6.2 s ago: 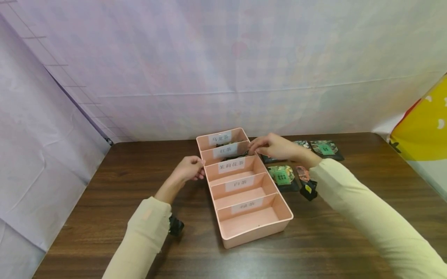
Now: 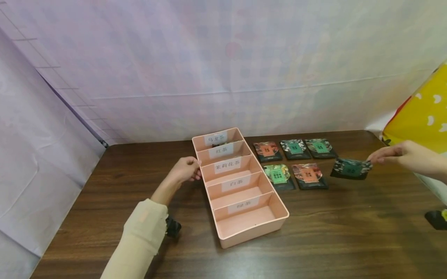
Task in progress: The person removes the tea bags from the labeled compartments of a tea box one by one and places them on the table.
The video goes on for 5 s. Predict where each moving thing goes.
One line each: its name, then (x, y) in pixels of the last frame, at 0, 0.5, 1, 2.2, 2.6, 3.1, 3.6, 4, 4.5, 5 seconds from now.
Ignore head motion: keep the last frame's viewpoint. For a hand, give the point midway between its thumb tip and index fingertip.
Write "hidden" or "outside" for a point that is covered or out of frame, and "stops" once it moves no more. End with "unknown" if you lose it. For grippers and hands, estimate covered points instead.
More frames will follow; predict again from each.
teal floral tea bag: (351, 169) (356, 175) (356, 173) (344, 177) (343, 177) (340, 175) (337, 174) (337, 173) (339, 174) (339, 169)
right hand: (375, 158) (380, 164) (379, 162) (363, 162) (357, 174) (353, 175) (350, 173) (350, 171) (343, 165) (326, 159)

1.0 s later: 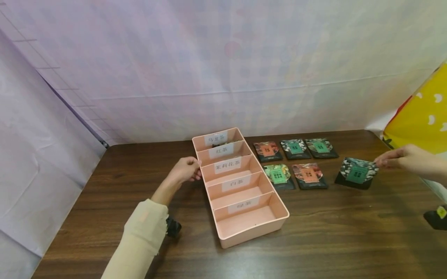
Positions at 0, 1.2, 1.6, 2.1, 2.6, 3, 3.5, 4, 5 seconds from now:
teal floral tea bag: (357, 173) (345, 177) (344, 177) (341, 175) (337, 174) (337, 173) (339, 174) (338, 170) (338, 170)
right hand: (380, 162) (363, 162) (357, 174) (353, 175) (351, 173) (351, 171) (343, 165) (327, 159) (289, 151)

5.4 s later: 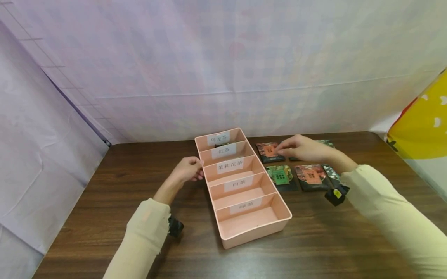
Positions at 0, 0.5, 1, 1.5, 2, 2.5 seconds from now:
right hand: (281, 152) (265, 154) (258, 155) (257, 156) (257, 155) (260, 151)

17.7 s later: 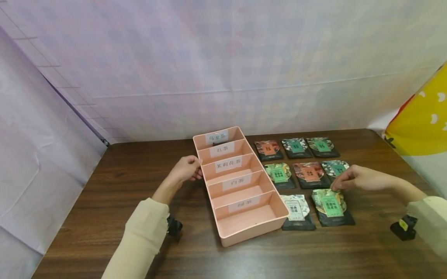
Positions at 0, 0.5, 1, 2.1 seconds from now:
right hand: (337, 185) (336, 186) (331, 180) (301, 161)

